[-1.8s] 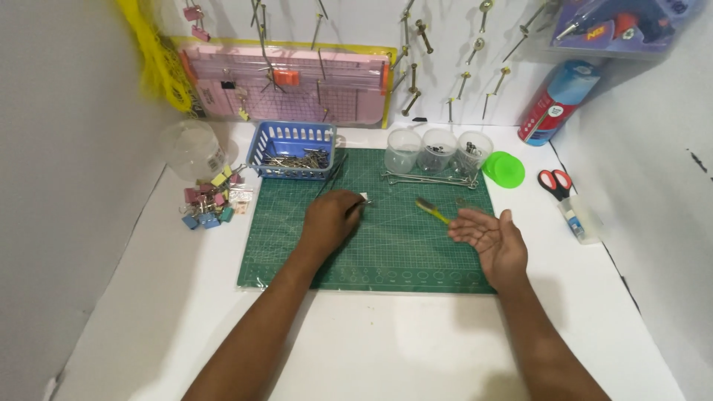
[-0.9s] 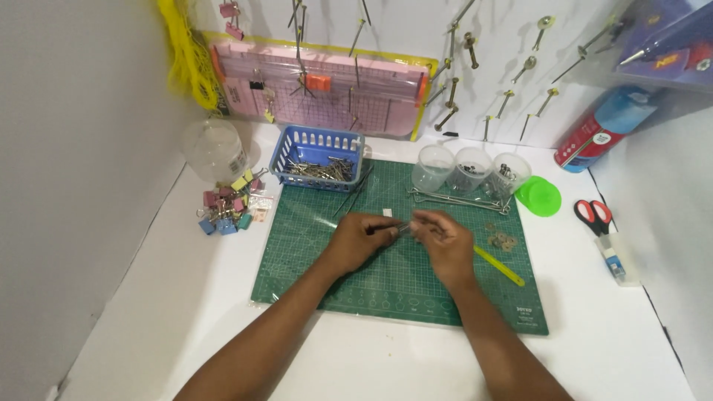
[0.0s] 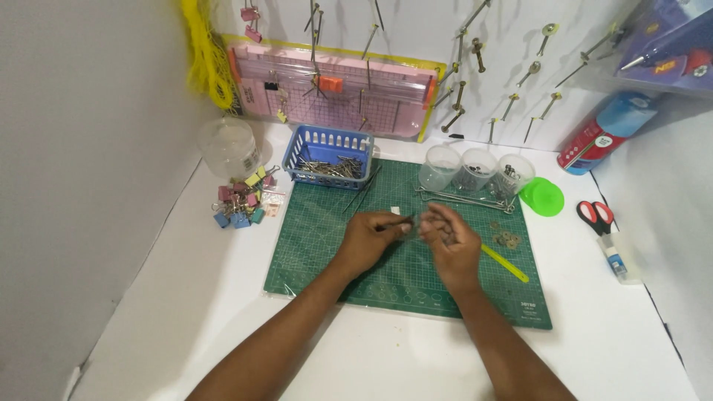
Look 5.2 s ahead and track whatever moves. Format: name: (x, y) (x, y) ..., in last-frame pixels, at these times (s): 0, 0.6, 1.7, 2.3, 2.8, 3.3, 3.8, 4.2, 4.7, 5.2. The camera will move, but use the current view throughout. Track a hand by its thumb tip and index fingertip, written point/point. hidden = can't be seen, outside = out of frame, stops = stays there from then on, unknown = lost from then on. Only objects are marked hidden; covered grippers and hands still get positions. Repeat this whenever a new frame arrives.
bunch of thin metal nails: (396, 224) (406, 219) (408, 227) (408, 228) (407, 232) (405, 230) (409, 223) stops
left hand: (407, 230)/(409, 224) (404, 223)/(408, 215) (410, 231)/(411, 221) (410, 236)/(412, 228) (410, 238)/(410, 231) (410, 240)/(410, 232) (407, 227)/(412, 220) (415, 231)/(418, 228) (416, 232)/(416, 215) (410, 224)/(409, 209)
right hand: (422, 225)/(426, 210) (410, 239)/(408, 223) (405, 242)/(400, 236) (418, 231)/(417, 216) (414, 236)/(411, 221) (415, 237)/(409, 221) (412, 239)/(412, 220) (412, 244)/(406, 235) (414, 241)/(409, 235) (414, 238)/(407, 237)

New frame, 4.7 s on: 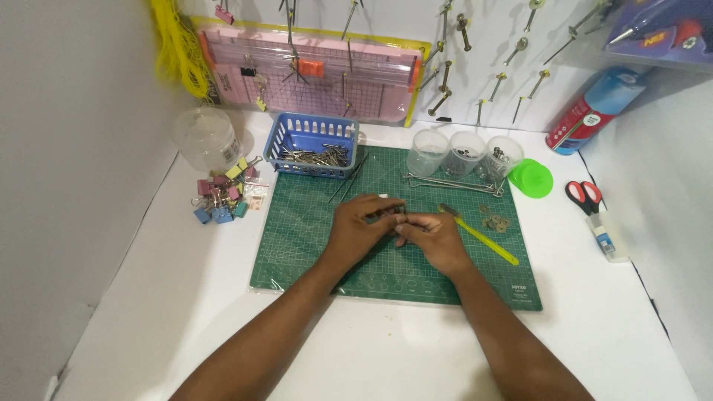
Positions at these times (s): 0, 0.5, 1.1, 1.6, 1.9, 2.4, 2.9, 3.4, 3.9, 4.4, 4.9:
bunch of thin metal nails: (398, 213) (397, 216) (396, 218) (397, 213) (398, 208) (397, 214) (389, 229) (395, 220) stops
left hand: (401, 220)/(401, 202) (395, 212)/(394, 197) (395, 217)/(397, 194) (388, 210)/(391, 202) (391, 208)/(391, 201) (391, 216)/(392, 207) (389, 242)/(390, 235) (403, 231)/(403, 221) (401, 230)/(399, 222) stops
right hand: (400, 228)/(394, 222) (399, 225)/(393, 225) (398, 228)/(393, 227) (403, 225)/(396, 219) (411, 214)/(406, 205) (406, 220)/(402, 213) (398, 232)/(395, 223) (405, 224)/(404, 206) (403, 226)/(403, 219) (404, 225)/(405, 220) (410, 220)/(408, 206)

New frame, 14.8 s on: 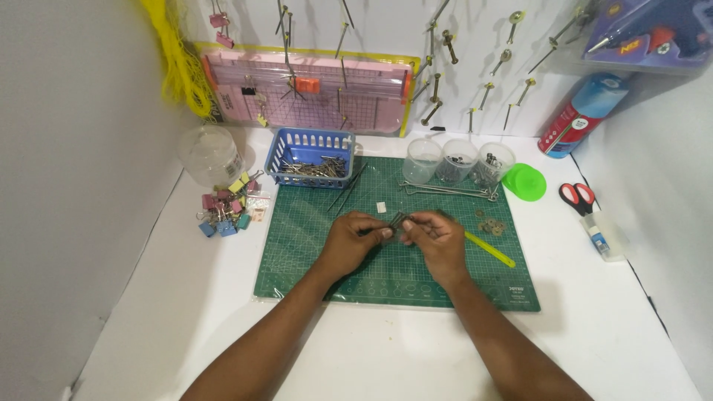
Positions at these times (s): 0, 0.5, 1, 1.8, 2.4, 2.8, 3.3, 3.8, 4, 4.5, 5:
yellow-green toothbrush: (476, 239) (476, 239) (476, 239) (476, 239) (476, 239) (476, 239) (471, 235) (471, 236) (473, 238) (419, 229) (412, 222)
bunch of thin metal nails: (392, 224) (393, 225) (392, 225) (391, 231) (389, 230) (387, 227) (376, 209) (363, 209) (368, 211) (375, 206) (377, 219)
left hand: (389, 234)/(390, 230) (391, 234)/(390, 231) (390, 236)/(390, 232) (392, 239)/(391, 236) (390, 237)/(388, 236) (386, 233)/(385, 232) (374, 215)/(370, 221) (361, 216)/(360, 223) (368, 218)/(365, 226) (374, 212)/(374, 217) (375, 223)/(371, 231)
right hand: (407, 225)/(406, 218) (406, 225)/(404, 219) (407, 225)/(405, 216) (402, 231)/(401, 226) (400, 230)/(400, 217) (399, 229)/(401, 211) (464, 230)/(467, 214) (469, 245)/(472, 233) (470, 244)/(473, 233) (421, 231)/(419, 223) (413, 232)/(414, 221)

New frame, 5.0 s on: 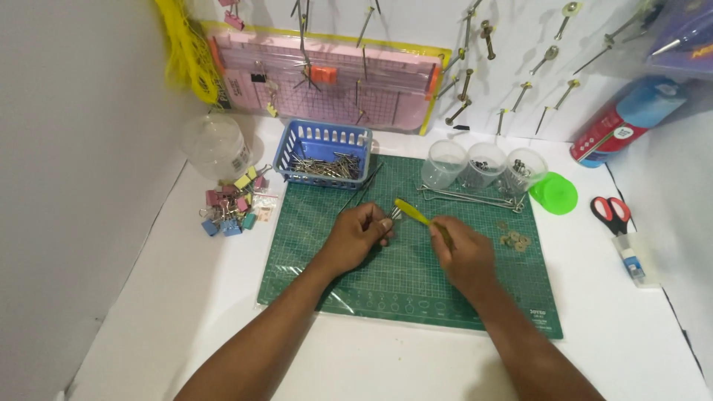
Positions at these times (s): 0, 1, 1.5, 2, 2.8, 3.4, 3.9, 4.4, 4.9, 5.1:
yellow-green toothbrush: (430, 224) (420, 230) (443, 209) (422, 226) (432, 226) (426, 226) (432, 215) (441, 213) (424, 225) (446, 212)
right hand: (429, 233)/(431, 221) (425, 227)/(427, 222) (437, 216)/(439, 209) (425, 226)/(425, 219) (430, 229)/(430, 219) (429, 224)/(429, 215) (432, 221)/(433, 212) (440, 217)/(441, 210) (428, 223)/(427, 216) (444, 218)/(444, 210)

